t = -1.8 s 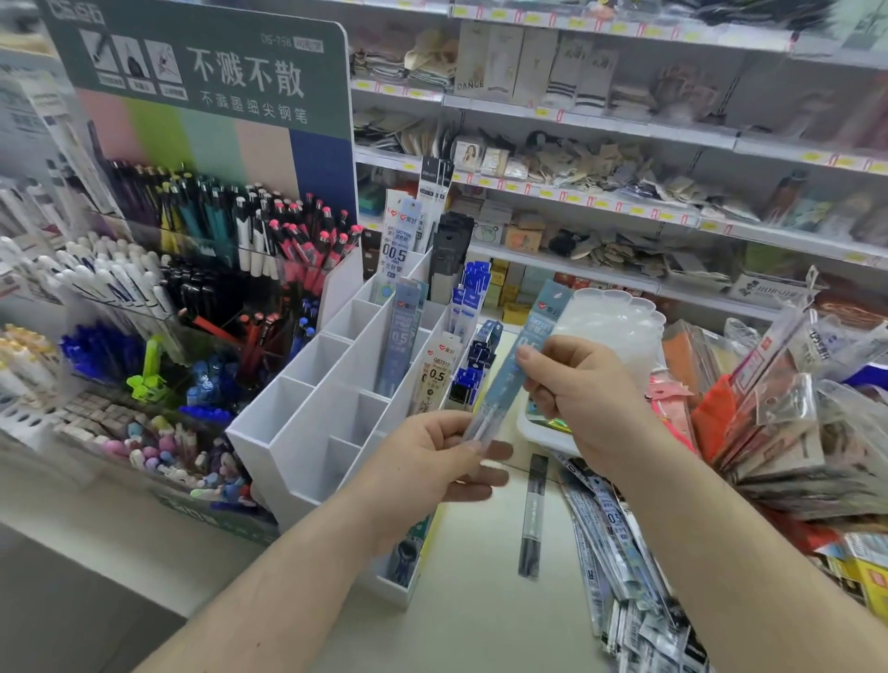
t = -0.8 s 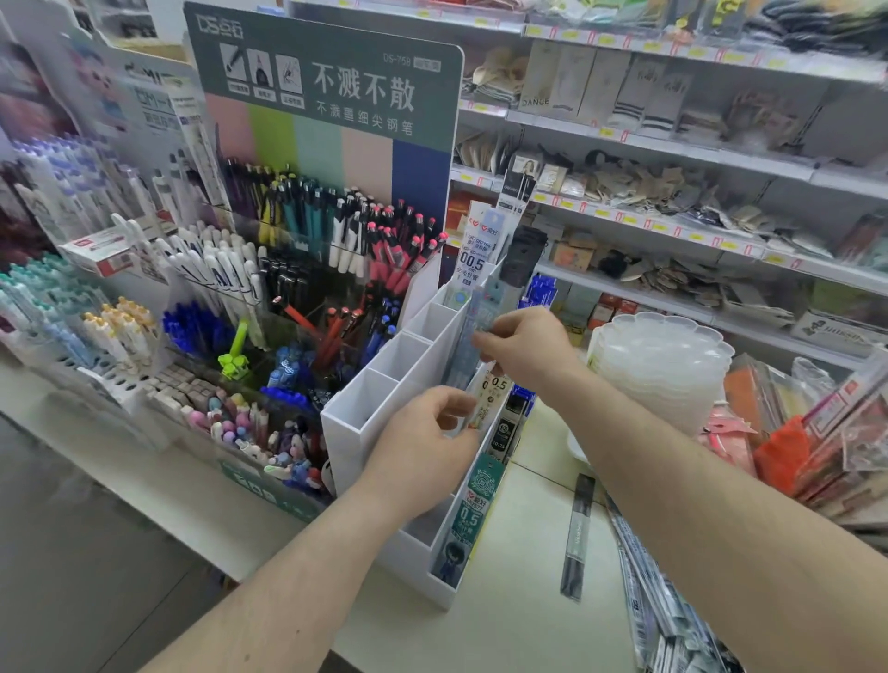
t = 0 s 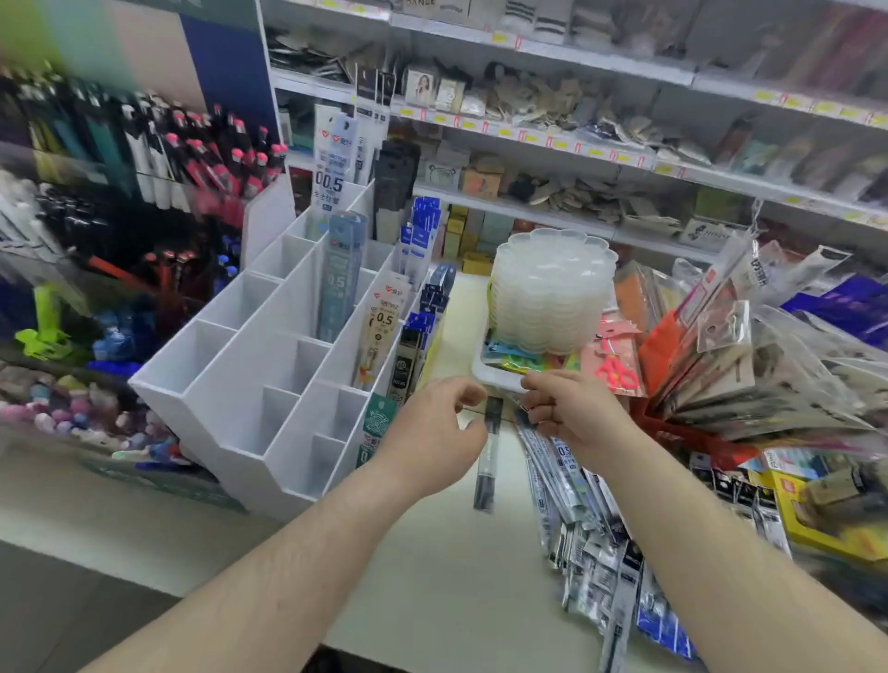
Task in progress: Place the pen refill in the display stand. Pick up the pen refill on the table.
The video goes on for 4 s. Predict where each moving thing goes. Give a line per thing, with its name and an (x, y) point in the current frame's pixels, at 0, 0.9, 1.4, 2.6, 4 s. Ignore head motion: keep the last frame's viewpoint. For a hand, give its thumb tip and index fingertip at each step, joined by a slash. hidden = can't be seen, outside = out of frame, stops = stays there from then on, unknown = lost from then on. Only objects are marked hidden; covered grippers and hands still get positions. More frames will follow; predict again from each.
bundle of assorted refill packs: hidden (547, 478) (496, 501) (468, 475) (475, 423)
left hand: (478, 417)/(488, 390) (509, 467)/(541, 429) (480, 466)/(489, 440) (496, 495)/(450, 412) (491, 436)/(493, 394)
right hand: (524, 381)/(521, 391) (541, 506)/(569, 453) (492, 510)/(504, 455) (561, 516)/(588, 512) (469, 552)/(465, 522)

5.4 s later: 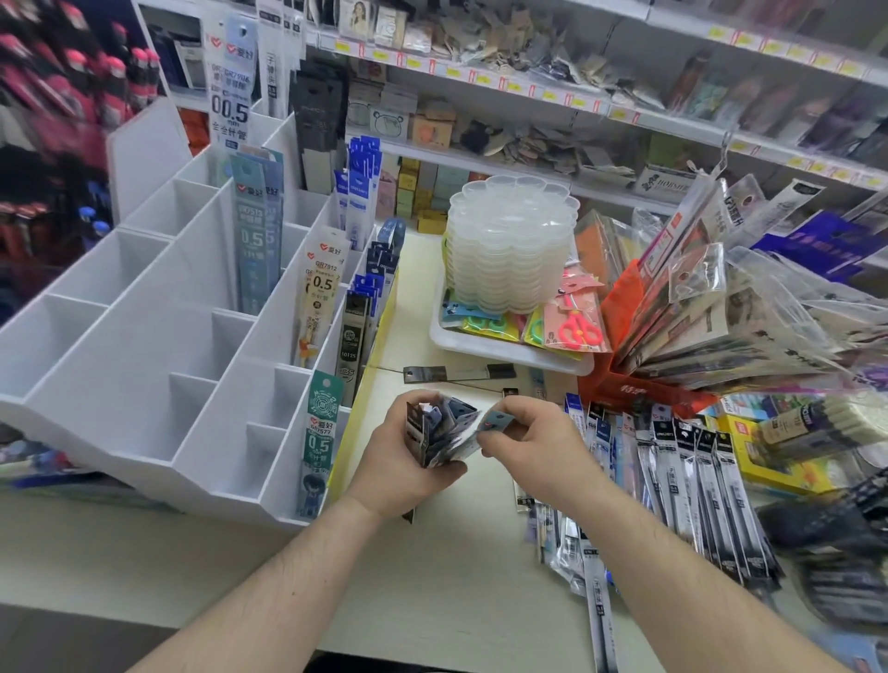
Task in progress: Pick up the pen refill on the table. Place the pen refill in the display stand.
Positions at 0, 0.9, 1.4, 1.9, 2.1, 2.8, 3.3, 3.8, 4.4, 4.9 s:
bundle of assorted refill packs: (438, 430) (394, 432) (410, 451) (419, 458) (418, 461) (430, 446) (370, 365) (259, 301) (185, 401) (192, 467)
black and gold refill pack: (461, 373) (446, 404) (469, 423) (505, 577) (505, 578) (469, 443) (425, 349) (449, 227) (409, 242) (428, 272)
dark grey refill pack with pale band: hidden hidden hidden hidden hidden (464, 383) (401, 312) (288, 297) (217, 389) (224, 446)
pale blue printed refill pack: (481, 427) (412, 365) (425, 393) hidden hidden hidden hidden hidden hidden hidden
left hand: (465, 465)/(446, 397) (419, 428)/(409, 407) (442, 429)/(428, 423) (447, 451)/(435, 437) (446, 447)/(435, 437) (470, 436)/(480, 419) (421, 357)/(413, 320) (304, 277)/(290, 250) (230, 357)/(207, 335) (237, 414)/(216, 391)
right hand: (482, 434)/(479, 439) (462, 417)/(462, 390) (475, 428)/(460, 424) (488, 553)/(511, 538) (491, 520)/(494, 500) (484, 375)/(496, 391) (435, 308)/(447, 323) (467, 197)/(471, 219) (433, 209)/(428, 232) (431, 256)/(436, 280)

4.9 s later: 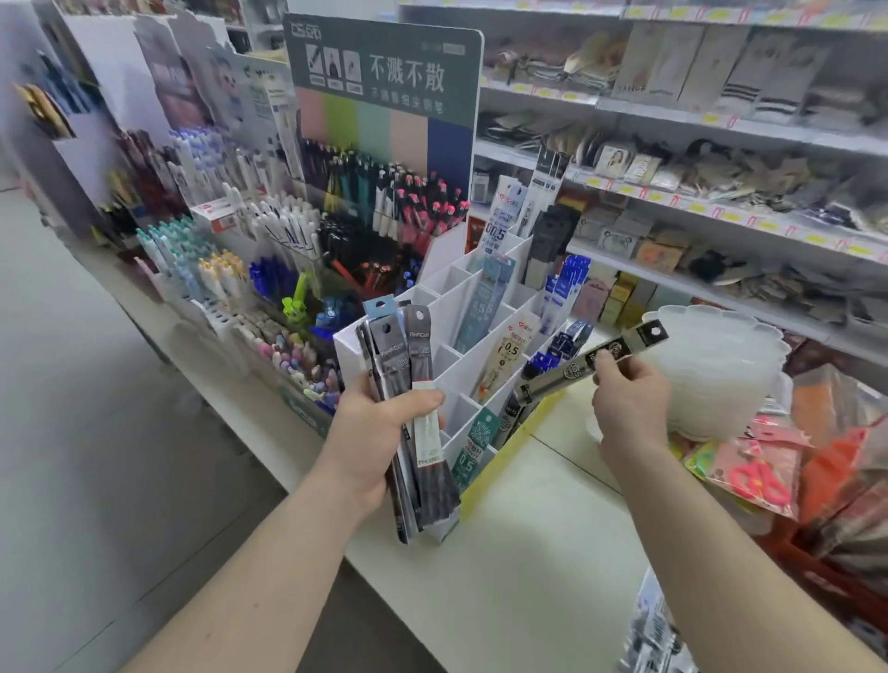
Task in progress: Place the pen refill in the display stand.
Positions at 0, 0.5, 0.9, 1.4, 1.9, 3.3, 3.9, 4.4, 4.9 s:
bundle of assorted refill packs: (408, 416) (417, 407) (441, 409) (441, 436) (484, 431) (478, 382) (461, 356) (463, 355) (480, 357)
black and gold refill pack: (590, 361) (524, 407) hidden hidden hidden hidden (513, 392) stops
dark grey refill pack with pale band: (426, 413) (422, 400) (435, 398) (464, 422) (514, 429) (514, 380) (566, 237) (536, 233) (536, 233)
black and white Deli refill pack: hidden hidden hidden (428, 431) (478, 427) (486, 376) (461, 353) (462, 352) (481, 351)
left hand: (439, 399)/(434, 382) (448, 395)/(442, 376) (471, 388)/(484, 380) (453, 439)/(497, 438) (510, 424)/(534, 413) (517, 382)/(525, 365) (501, 353)/(487, 337) (496, 346)/(490, 332) (507, 327)/(519, 333)
right hand: (599, 351)/(597, 371) (513, 418)/(522, 435) (476, 381)/(492, 367) (499, 415)/(484, 411) (520, 425)/(521, 422) (504, 389)/(501, 373) (547, 257)/(551, 255) (538, 268)/(554, 265) (466, 368)/(496, 341)

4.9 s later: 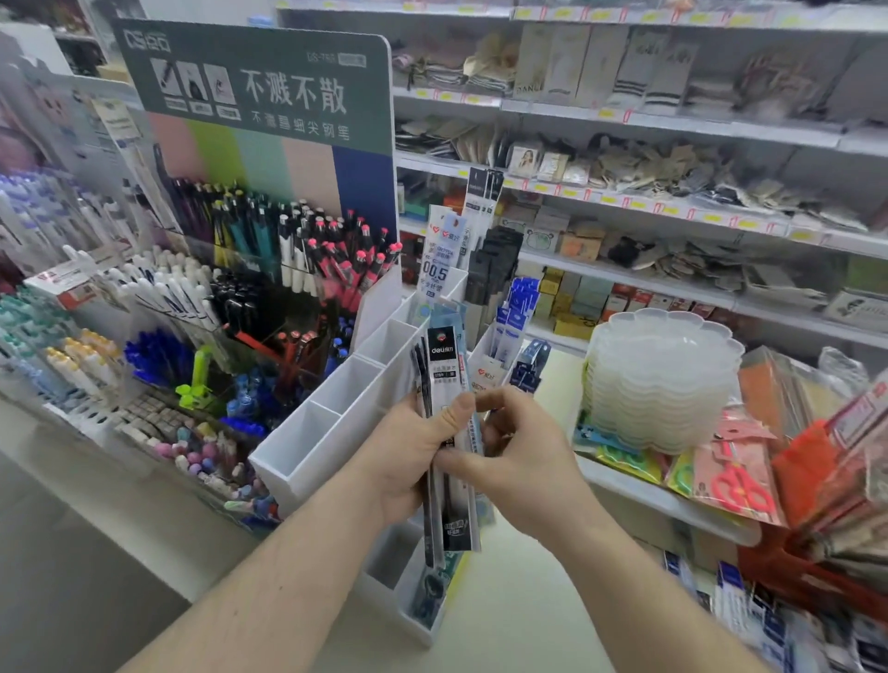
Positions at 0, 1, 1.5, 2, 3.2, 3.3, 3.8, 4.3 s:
bundle of assorted refill packs: (448, 437) (461, 447) (437, 439) (421, 450) (381, 345) (381, 344) (385, 347) (419, 379)
black and white Deli refill pack: (450, 433) (511, 432) (566, 421) (588, 418) (477, 191) (469, 200) (461, 197) (461, 197)
grey and white Deli refill pack: hidden (493, 438) (464, 422) (444, 443) (409, 333) (407, 333) (412, 335) (450, 364)
left hand: (477, 398)/(488, 394) (484, 447)/(491, 411) (462, 434)/(459, 400) (435, 454)/(450, 415) (398, 333)/(396, 306) (399, 334)/(396, 305) (407, 336)/(405, 307) (450, 371)/(446, 332)
right hand: (434, 456)/(464, 413) (506, 432)/(502, 432) (563, 428)/(568, 427) (588, 420)/(590, 431) (479, 206)/(480, 218) (465, 228)/(468, 233) (465, 230)/(476, 234) (446, 311)/(453, 301)

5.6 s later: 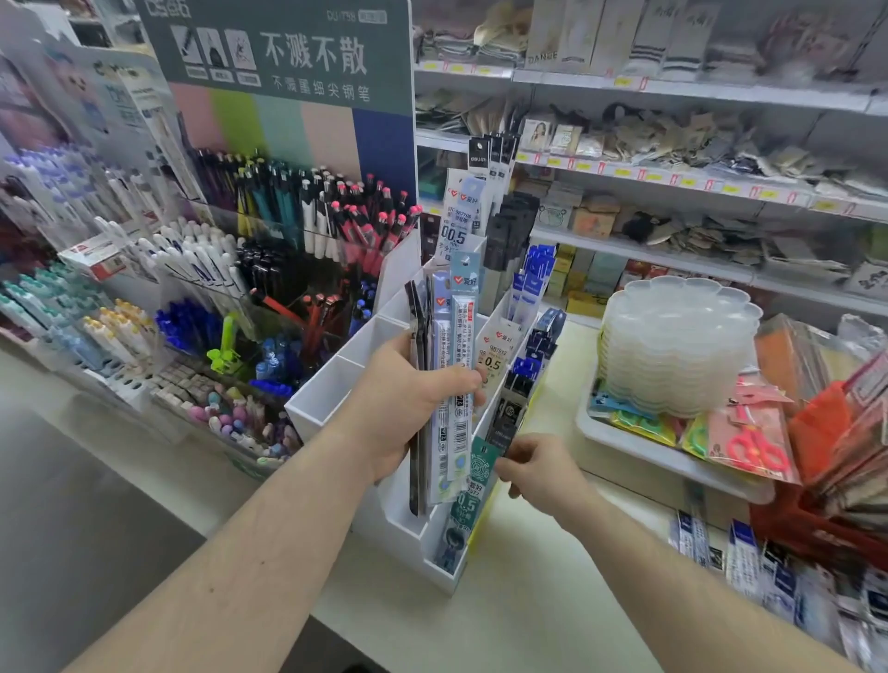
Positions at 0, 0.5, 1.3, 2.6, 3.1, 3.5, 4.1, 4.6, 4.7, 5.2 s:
bundle of assorted refill packs: (443, 395) (469, 409) (487, 406) (500, 413) (494, 415) (493, 405) (470, 386) (468, 357) (473, 358) (477, 410)
pastel pink and blue refill packs: hidden hidden (541, 341) (534, 342) (513, 379) (519, 350) (563, 372) (522, 374) (525, 373) (518, 370)
left hand: (473, 379)/(473, 354) (500, 391)/(501, 364) (510, 388)/(511, 379) (538, 395)/(528, 376) (527, 403)/(525, 381) (555, 390)/(539, 377) (516, 394)/(516, 357) (515, 349)/(499, 331) (524, 335)/(506, 330) (526, 403)/(524, 380)
right hand: (496, 461)/(496, 469) (506, 385)/(517, 376) (522, 405)/(521, 412) (537, 409)/(529, 385) (527, 428)/(516, 368) (520, 401)/(521, 380) (576, 428)/(550, 435) (534, 427)/(511, 431) (532, 424)/(513, 430) (517, 409)/(512, 424)

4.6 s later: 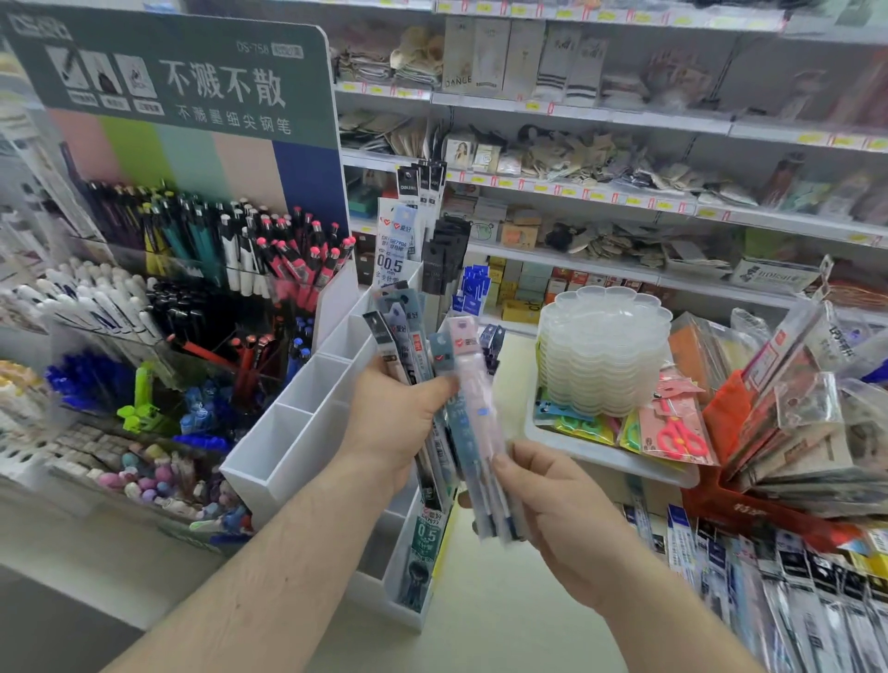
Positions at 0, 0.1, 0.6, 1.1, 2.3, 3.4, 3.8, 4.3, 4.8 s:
bundle of assorted refill packs: (416, 389) (422, 389) (430, 441) (416, 438) (315, 442) (362, 422) (385, 414) (444, 402) (462, 411)
pastel pink and blue refill packs: (480, 427) (483, 425) (475, 425) (455, 435) (456, 346) (381, 349) (403, 346) stops
left hand: (462, 376)/(445, 360) (470, 362)/(451, 357) (478, 429)/(474, 405) (469, 418)/(458, 406) (367, 403)/(351, 390) (406, 393)/(398, 378) (430, 387)/(415, 380) (487, 373)/(476, 376) (491, 421)/(504, 400)
right hand: (488, 453)/(466, 459) (486, 450)/(468, 458) (471, 438)/(467, 453) (479, 440)/(464, 431) (452, 322)/(453, 328) (393, 362)/(415, 370) (386, 358)/(398, 365) (421, 527)/(428, 500) (486, 512)/(482, 464)

